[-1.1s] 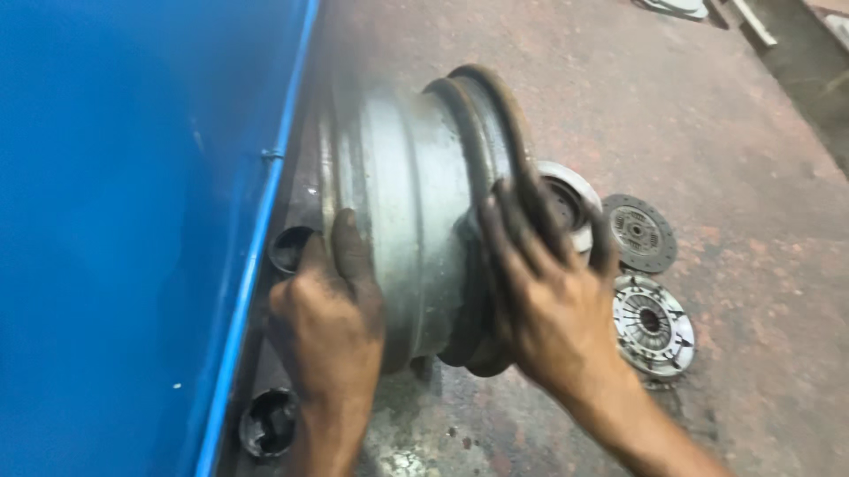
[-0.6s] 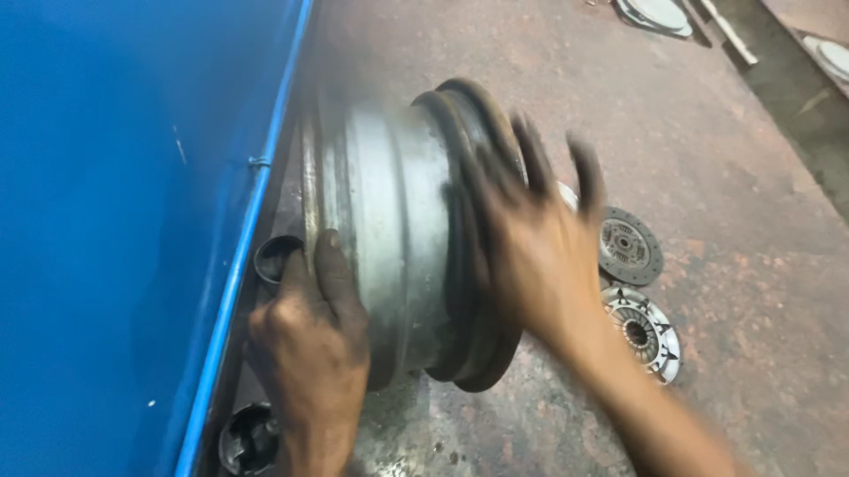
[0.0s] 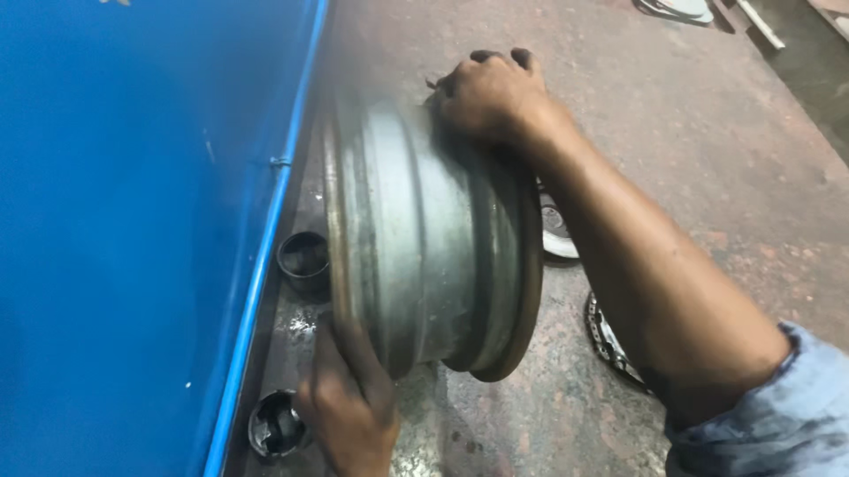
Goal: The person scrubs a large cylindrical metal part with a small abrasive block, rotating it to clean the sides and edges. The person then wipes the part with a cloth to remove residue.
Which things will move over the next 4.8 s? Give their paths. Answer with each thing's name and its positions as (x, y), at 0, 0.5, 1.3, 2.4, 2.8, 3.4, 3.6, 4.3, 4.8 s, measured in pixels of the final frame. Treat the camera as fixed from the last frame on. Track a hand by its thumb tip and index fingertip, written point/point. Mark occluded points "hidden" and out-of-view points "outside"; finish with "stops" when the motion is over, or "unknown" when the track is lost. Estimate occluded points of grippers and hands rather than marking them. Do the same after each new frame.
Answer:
silver metal wheel rim: (431, 232) (452, 264) (459, 245) (450, 234) (452, 233) (423, 215) (430, 214) (429, 204) (423, 191)
small abrasive block: (436, 85) hidden hidden hidden hidden hidden hidden hidden (465, 254)
left hand: (347, 301)/(346, 305) (370, 214)/(383, 252) (386, 158)/(371, 175) (382, 134)/(357, 123) (378, 190)/(360, 178) (384, 239)/(403, 284) (365, 210)/(386, 256) (365, 190)/(379, 227) (369, 179)/(370, 212)
right hand: (436, 97)/(446, 97) (506, 245)/(505, 183) (492, 306)/(480, 259) (503, 177)/(508, 129) (491, 232)/(524, 171) (496, 201)/(501, 148) (500, 256)/(508, 206) (487, 216)/(493, 170) (474, 252)/(462, 214)

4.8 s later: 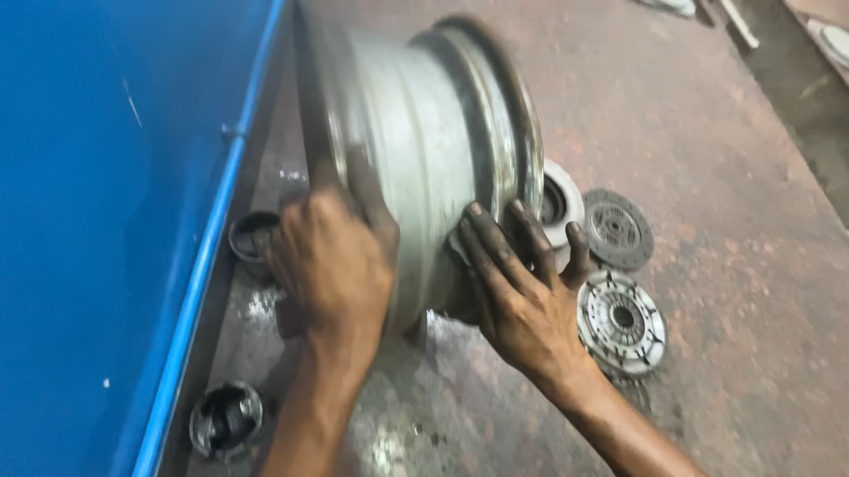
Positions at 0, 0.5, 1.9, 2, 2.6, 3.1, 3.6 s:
silver metal wheel rim: (419, 172) (418, 185) (436, 201) (437, 202) (440, 203) (437, 209) (441, 199)
small abrasive block: (459, 244) hidden (536, 202) (534, 207) (520, 122) (524, 108) (560, 209)
left hand: (362, 154)/(360, 192) (364, 200)/(364, 218) (378, 159)/(349, 130) (374, 172)/(361, 154) (368, 176)/(350, 170) (365, 198)/(341, 182) (368, 189)/(339, 168)
right hand: (468, 242)/(458, 200) (481, 147)/(479, 98) (544, 225)/(541, 201) (541, 213)/(538, 198) (534, 145)/(534, 146) (531, 119)/(524, 124) (555, 203)/(553, 194)

